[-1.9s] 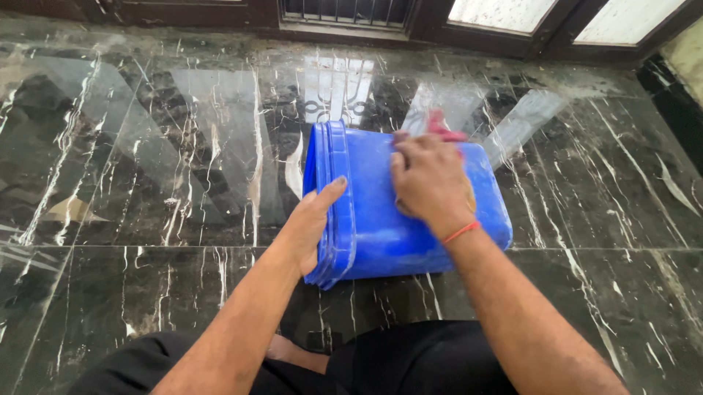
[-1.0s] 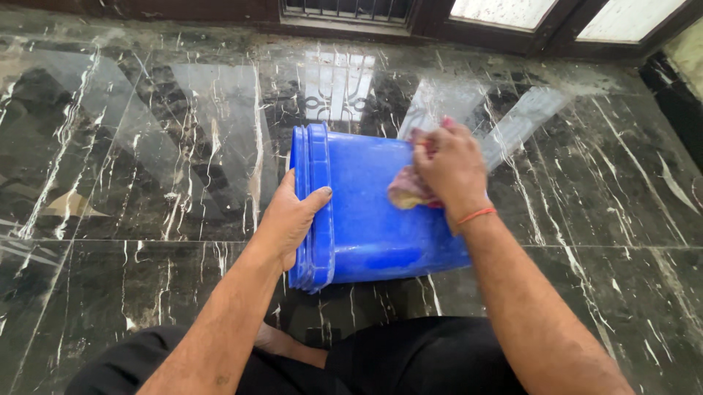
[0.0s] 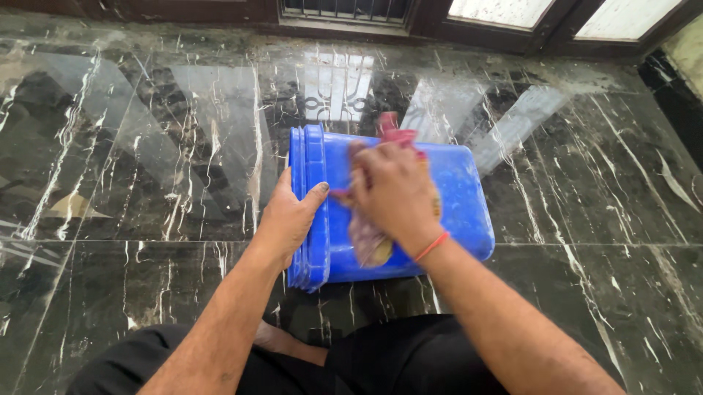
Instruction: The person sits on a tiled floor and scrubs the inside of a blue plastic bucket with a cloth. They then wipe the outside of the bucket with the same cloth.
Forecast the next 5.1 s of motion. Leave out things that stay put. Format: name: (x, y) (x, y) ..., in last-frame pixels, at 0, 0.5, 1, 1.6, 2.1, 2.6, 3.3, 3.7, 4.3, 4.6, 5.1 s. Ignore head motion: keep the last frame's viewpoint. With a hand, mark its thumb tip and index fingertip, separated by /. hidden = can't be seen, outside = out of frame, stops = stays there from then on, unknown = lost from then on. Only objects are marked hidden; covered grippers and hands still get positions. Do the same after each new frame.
pink and yellow cloth: (379, 189) (451, 176) (392, 179) (374, 199) (438, 203) (423, 210) (418, 207) (376, 219) (340, 167) (343, 197) (359, 207)
left hand: (325, 185)/(312, 163) (325, 184)/(302, 158) (319, 182)/(307, 159) (319, 178)/(310, 159) (320, 181)/(281, 158) (322, 178)/(283, 154) (319, 169)/(283, 146) (312, 162)/(293, 143) (284, 167)/(301, 156) (282, 165)/(316, 172) (360, 204)/(331, 161)
right hand: (361, 173)/(364, 165) (455, 141)/(458, 136) (380, 155)/(380, 151) (343, 199)/(342, 187) (434, 178)/(445, 153) (417, 185)/(420, 178) (404, 194)/(404, 177) (361, 216)/(355, 198) (306, 124)/(311, 118) (317, 212)/(303, 181) (388, 169)/(380, 125)

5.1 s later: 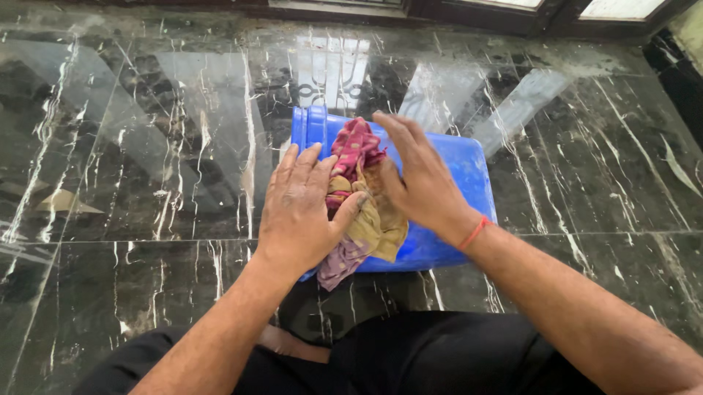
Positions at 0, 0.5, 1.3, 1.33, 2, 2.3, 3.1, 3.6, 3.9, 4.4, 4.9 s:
pink and yellow cloth: (359, 203) (357, 183) (363, 192) (365, 198) (365, 203) (345, 145) (350, 171) (349, 173) (329, 167) (378, 176) (376, 197)
left hand: (360, 200)/(329, 154) (351, 173)/(349, 135) (366, 196)/(354, 170) (367, 204)/(356, 176) (355, 208)/(362, 195) (340, 128)/(343, 110) (345, 165)/(338, 146) (339, 142)/(313, 98) (309, 139)/(286, 115) (328, 147)/(293, 119) (321, 158)/(299, 123)
right hand: (388, 162)/(380, 116) (390, 160)/(386, 130) (390, 161)/(386, 130) (390, 161)/(386, 130) (390, 162)/(388, 131) (390, 164)/(385, 131) (391, 163)/(385, 131) (340, 180)/(340, 136) (313, 208)/(319, 164) (378, 176)/(369, 141) (373, 206)/(373, 177)

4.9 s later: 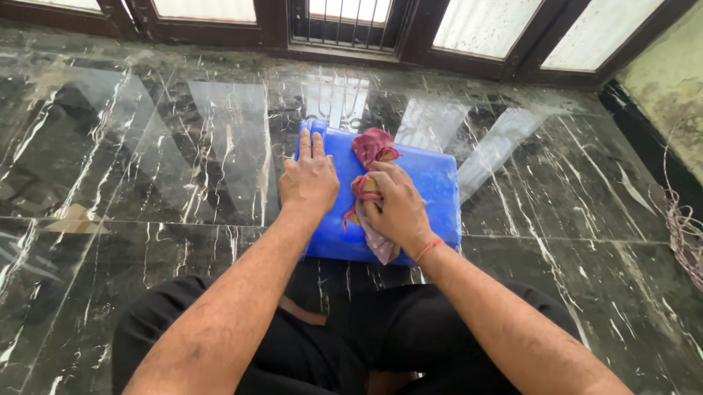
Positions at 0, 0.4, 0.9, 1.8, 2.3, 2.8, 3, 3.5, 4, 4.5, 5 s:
pink and yellow cloth: (373, 191) (373, 189) (373, 184) (388, 172) (404, 164) (404, 174) (382, 179) (371, 184) (372, 181) (376, 183) (381, 181)
left hand: (330, 161)/(313, 135) (332, 157)/(313, 131) (337, 156)/(317, 132) (332, 168)/(317, 134) (329, 163)/(317, 136) (316, 159)/(311, 134) stops
right hand: (371, 198)/(371, 175) (363, 189)/(368, 172) (355, 176)/(369, 169) (379, 173)/(382, 154) (392, 148)/(394, 140) (394, 167)/(395, 145) (383, 184)/(376, 164) (379, 192)/(367, 167) (376, 196)/(369, 168) (382, 193)/(377, 166) (382, 191)/(376, 165)

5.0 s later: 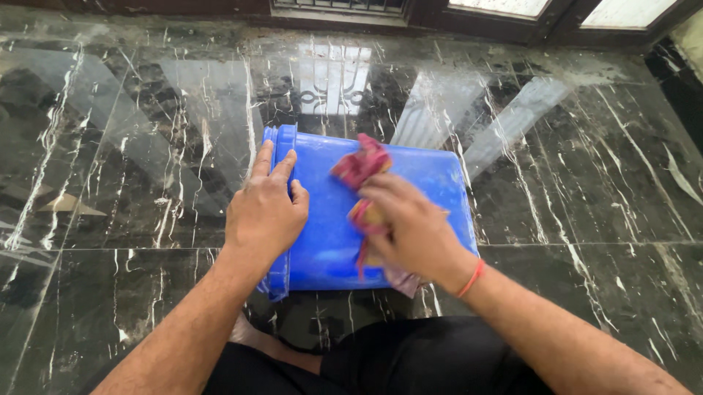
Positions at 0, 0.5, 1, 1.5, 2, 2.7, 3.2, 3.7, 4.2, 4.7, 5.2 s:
blue plastic bucket: (366, 213) (367, 212) (369, 213) (369, 214) (370, 214) (367, 214) (372, 214) (367, 214) (365, 212) (369, 195) (369, 194)
pink and yellow cloth: (373, 214) (409, 204) (438, 187) (426, 185) (354, 219) (375, 184) (358, 198) (442, 180) (389, 190) (343, 189) (403, 185)
left hand: (295, 186)/(288, 152) (298, 186)/(292, 153) (300, 187)/(294, 154) (300, 187)/(294, 154) (302, 188)/(295, 154) (303, 187)/(294, 157) (306, 186)/(293, 154) (304, 185)/(291, 155) (297, 180)/(281, 152) (303, 154)/(290, 127) (304, 162)/(289, 133)
right hand: (376, 226)/(366, 194) (396, 193)/(395, 179) (423, 164)/(428, 152) (414, 162)/(412, 156) (354, 228)/(346, 199) (372, 154)/(362, 143) (354, 185)/(348, 170) (436, 148)/(446, 148) (387, 166)/(384, 150) (339, 195)/(340, 160) (394, 171)/(394, 162)

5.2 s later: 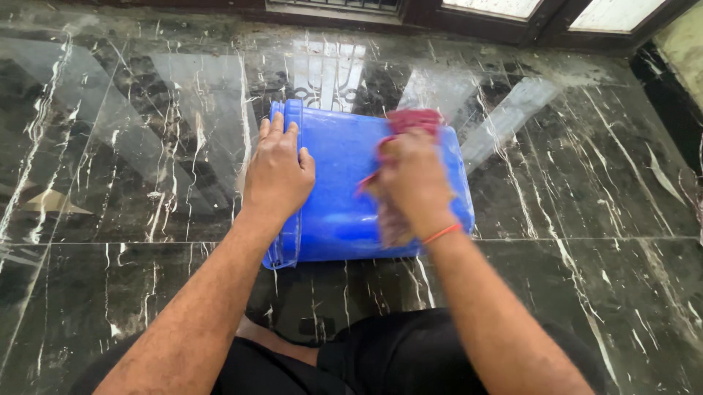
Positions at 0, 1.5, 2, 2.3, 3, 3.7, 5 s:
blue plastic bucket: (366, 184) (364, 187) (366, 187) (365, 188) (364, 187) (364, 187) (379, 173)
pink and yellow cloth: (399, 176) (336, 187) (416, 170) (345, 182) (371, 174) (394, 164) (389, 158)
left hand: (302, 152)/(288, 125) (302, 153)/(286, 126) (301, 154)/(285, 127) (302, 156)/(286, 128) (301, 158)/(285, 130) (302, 157)/(286, 129) (329, 168)/(315, 160)
right hand: (390, 162)/(389, 154) (329, 192)/(333, 162) (405, 146)/(415, 145) (343, 173)/(341, 158) (369, 153)/(366, 145) (394, 149)/(392, 130) (392, 145)/(393, 110)

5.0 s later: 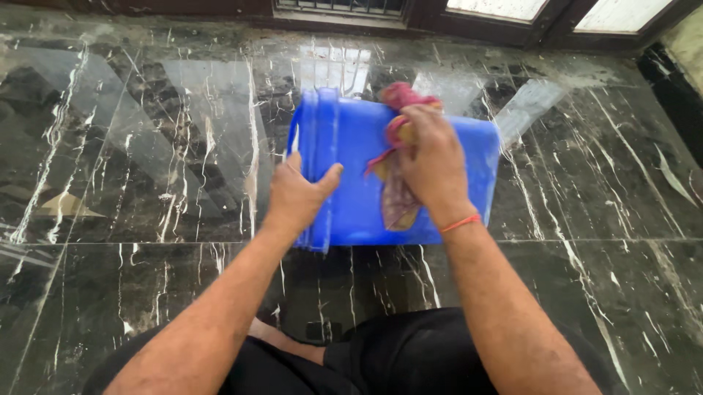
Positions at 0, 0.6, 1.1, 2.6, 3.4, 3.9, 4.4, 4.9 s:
blue plastic bucket: (390, 172) (405, 200) (396, 181) (381, 206) stops
pink and yellow cloth: (401, 157) (370, 190) (409, 169) (375, 186) (377, 183) (348, 193) (378, 186) (425, 167)
left hand: (340, 167)/(326, 159) (312, 140)/(335, 154) (323, 155)/(336, 159) (311, 144)/(297, 137) (310, 145)/(291, 134) (307, 147)/(260, 120) (310, 148)/(275, 117) (304, 148)/(272, 120)
right hand: (403, 144)/(405, 108) (355, 177)/(357, 157) (409, 142)/(413, 134) (370, 166)/(367, 160) (378, 167)/(370, 154) (342, 182)/(335, 160) (371, 163)/(369, 151) (421, 147)/(428, 138)

